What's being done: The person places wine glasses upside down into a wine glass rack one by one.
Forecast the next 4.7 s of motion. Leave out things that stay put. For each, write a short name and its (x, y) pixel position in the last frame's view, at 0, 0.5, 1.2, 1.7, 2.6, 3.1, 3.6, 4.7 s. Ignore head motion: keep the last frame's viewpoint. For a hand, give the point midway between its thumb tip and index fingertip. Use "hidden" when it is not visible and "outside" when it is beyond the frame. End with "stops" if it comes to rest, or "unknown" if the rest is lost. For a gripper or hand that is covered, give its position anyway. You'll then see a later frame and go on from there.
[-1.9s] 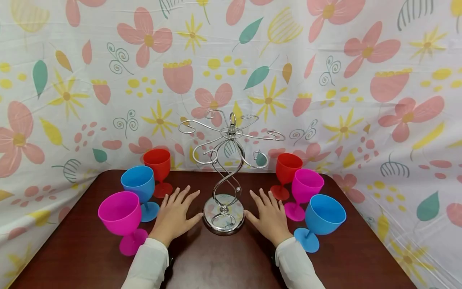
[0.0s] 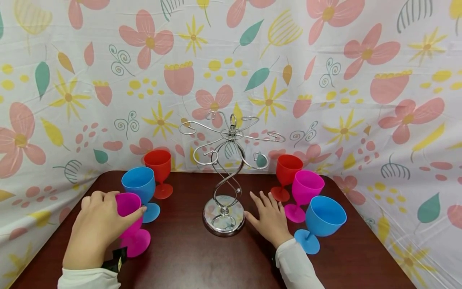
pink plastic wine glass: (133, 226) (145, 222) (177, 216) (188, 216) (197, 215) (201, 215) (205, 216) (220, 225)
left hand: (138, 203) (148, 202) (167, 205) (175, 206) (187, 207) (192, 208) (195, 210) (207, 208)

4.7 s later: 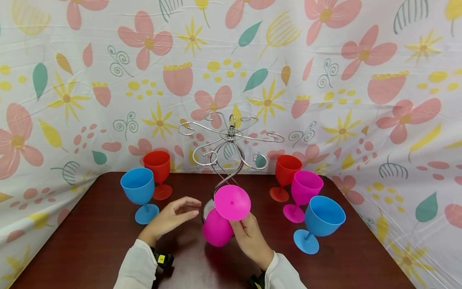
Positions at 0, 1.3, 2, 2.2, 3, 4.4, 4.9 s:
pink plastic wine glass: (220, 226) (216, 183) (200, 190) (201, 191) (209, 191) (204, 191) (204, 191)
left hand: (206, 208) (222, 194) (217, 197) stops
right hand: (234, 214) (224, 165) (203, 172) (204, 174) (217, 175) (244, 196) (249, 193)

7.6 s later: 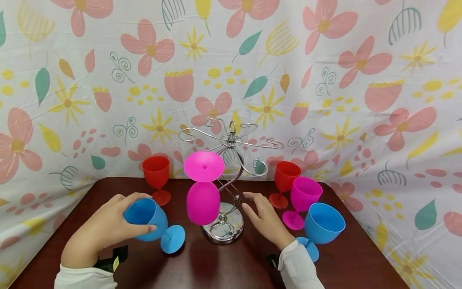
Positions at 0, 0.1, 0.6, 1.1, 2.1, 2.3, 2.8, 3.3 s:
blue plastic wine glass: (152, 224) (155, 226) (168, 233) (190, 238) (198, 227) (198, 225) (202, 224) (222, 229)
left hand: (159, 212) (160, 216) (165, 225) (177, 228) (181, 227) (182, 226) (184, 226) (189, 226)
right hand: (249, 200) (249, 200) (246, 205) (239, 220) (227, 226) (229, 223) (231, 221) (243, 210)

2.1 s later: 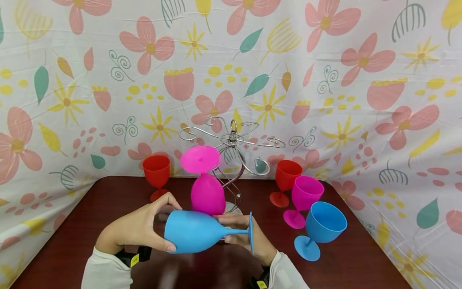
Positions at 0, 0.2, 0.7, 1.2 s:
blue plastic wine glass: (201, 231) (201, 230) (203, 228) (223, 232)
right hand: (228, 226) (231, 223) (233, 221) (245, 209)

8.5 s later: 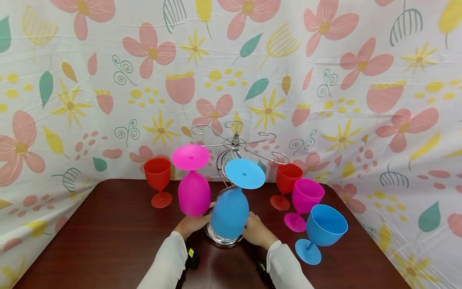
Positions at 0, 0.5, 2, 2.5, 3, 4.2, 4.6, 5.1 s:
chrome wire wine glass rack: (227, 161) (232, 154) (233, 154) (235, 154) (232, 181) stops
left hand: (226, 207) (225, 205) (225, 225) unknown
right hand: (240, 222) (245, 222) (230, 213) (237, 219) (243, 217) (241, 218) (236, 212) (236, 211)

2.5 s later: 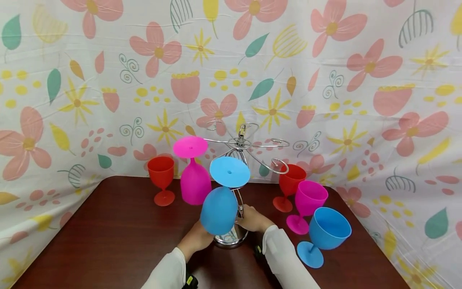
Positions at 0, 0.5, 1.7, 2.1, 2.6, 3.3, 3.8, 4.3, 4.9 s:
chrome wire wine glass rack: (238, 154) (235, 181) (233, 181) (234, 181) (234, 181) stops
right hand: (239, 219) (245, 217) (243, 218) (239, 212) (238, 211) (242, 215) (244, 220) (241, 227) (240, 232)

